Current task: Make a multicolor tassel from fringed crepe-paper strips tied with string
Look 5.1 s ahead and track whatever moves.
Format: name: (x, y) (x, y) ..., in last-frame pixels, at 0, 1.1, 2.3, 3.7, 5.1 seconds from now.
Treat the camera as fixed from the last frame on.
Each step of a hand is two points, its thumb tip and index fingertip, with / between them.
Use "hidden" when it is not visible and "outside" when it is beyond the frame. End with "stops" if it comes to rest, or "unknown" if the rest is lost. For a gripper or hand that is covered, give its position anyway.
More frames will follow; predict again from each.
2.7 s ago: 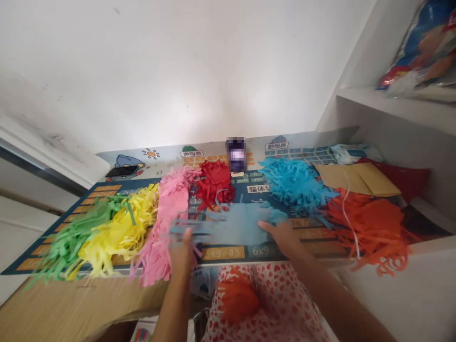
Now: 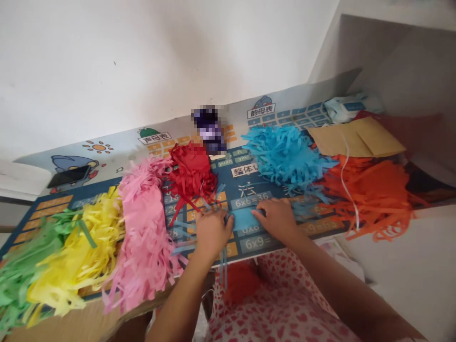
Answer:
left hand: (231, 216)/(226, 220) (236, 235)/(237, 231) (230, 228)/(233, 229) (237, 229)/(237, 227) (228, 220)/(225, 222)
right hand: (253, 211)/(259, 213) (265, 224)/(262, 225) (267, 219)/(267, 219) (256, 221)/(258, 221) (260, 212)/(265, 213)

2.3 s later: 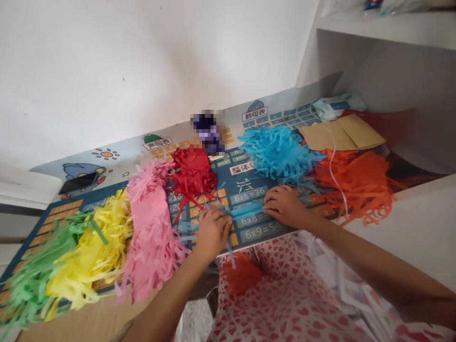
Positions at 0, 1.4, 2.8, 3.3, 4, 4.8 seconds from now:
left hand: (230, 220)/(233, 222) (236, 221)/(236, 220) (228, 213)/(226, 216) (227, 214)/(226, 215) (237, 214)/(234, 217) (232, 220)/(234, 219)
right hand: (263, 211)/(264, 211) (253, 213)/(255, 213) (258, 205)/(262, 206) (257, 204)/(262, 205) (253, 204)/(256, 206) (256, 205)/(259, 207)

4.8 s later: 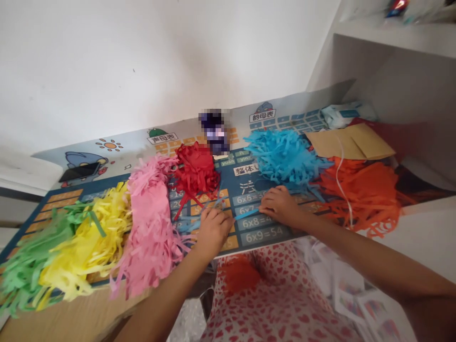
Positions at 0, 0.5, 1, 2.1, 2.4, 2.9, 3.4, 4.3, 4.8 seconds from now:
blue fringed crepe-paper strip: (246, 214) (245, 215) (245, 215) (247, 214) (247, 210) (236, 213) (244, 244) (228, 246) (223, 247)
left hand: (233, 221)/(236, 221) (229, 222)/(229, 223) (230, 219)/(229, 222) (246, 220)/(246, 220) (245, 216)/(245, 218) (232, 214)/(236, 212) (233, 225)/(241, 223) (218, 221)/(224, 226) (214, 216)/(219, 220)
right hand: (259, 208)/(262, 210) (259, 208)/(262, 208) (259, 208)/(262, 208) (251, 213)/(255, 216) (249, 212)/(253, 214) (240, 212)/(237, 211) (239, 224)/(234, 218) (241, 185)/(240, 184) (254, 161)/(254, 164)

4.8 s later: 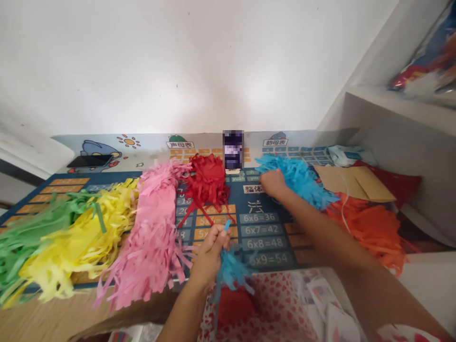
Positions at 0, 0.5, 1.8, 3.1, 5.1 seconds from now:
blue fringed crepe-paper strip: (231, 264) (240, 270) (250, 252) (252, 275) (244, 292)
white string: (343, 209) (343, 209) (343, 209) (343, 209) (252, 245)
left hand: (227, 230)/(229, 235) (238, 231)/(242, 240) (252, 246)/(252, 243) (254, 240)/(253, 241) (242, 248)/(236, 246)
right hand: (265, 182)/(264, 185) (251, 220)/(248, 219) (257, 240)/(258, 241) (259, 240)/(258, 243) (260, 250)/(258, 253)

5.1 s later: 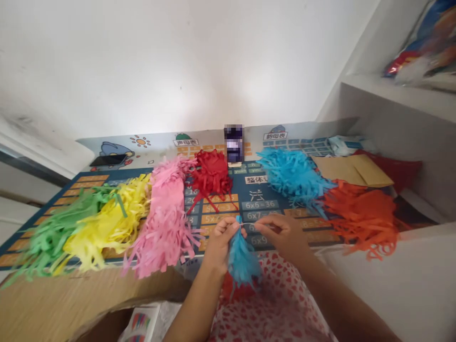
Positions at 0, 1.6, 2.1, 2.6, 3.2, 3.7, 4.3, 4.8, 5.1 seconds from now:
blue fringed crepe-paper strip: (242, 256) (260, 282) (243, 300) (238, 270) stops
white string: (251, 224) hidden (338, 185) (329, 186) (318, 188) stops
red fringed crepe-paper strip: (212, 173) (212, 173) (212, 173) (214, 172) (208, 175) (205, 175) (206, 183) (205, 172) (210, 179)
left hand: (241, 223)/(236, 224) (256, 281)/(264, 283) (260, 262)/(261, 262) (213, 174)/(215, 175) (204, 168)/(202, 172) (201, 166)/(198, 164) (214, 180)/(208, 175) (212, 179)/(206, 180) (216, 173)/(211, 173)

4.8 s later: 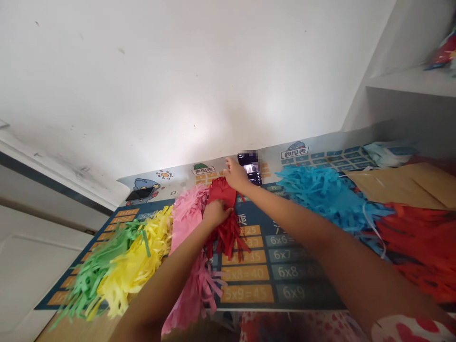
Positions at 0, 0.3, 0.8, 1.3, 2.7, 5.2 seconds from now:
red fringed crepe-paper strip: (224, 201) (229, 208) (230, 208) (227, 207) (229, 206) (260, 231)
left hand: (231, 208)/(226, 208) (236, 200)/(230, 200) (230, 200)/(228, 202) (230, 192)/(227, 197) (234, 185)/(231, 189) (252, 260)/(261, 254)
right hand: (225, 172)/(223, 166) (237, 192)/(236, 189) (239, 195)/(237, 194) (231, 205)/(228, 194) (230, 204)/(228, 199) (255, 214)/(242, 213)

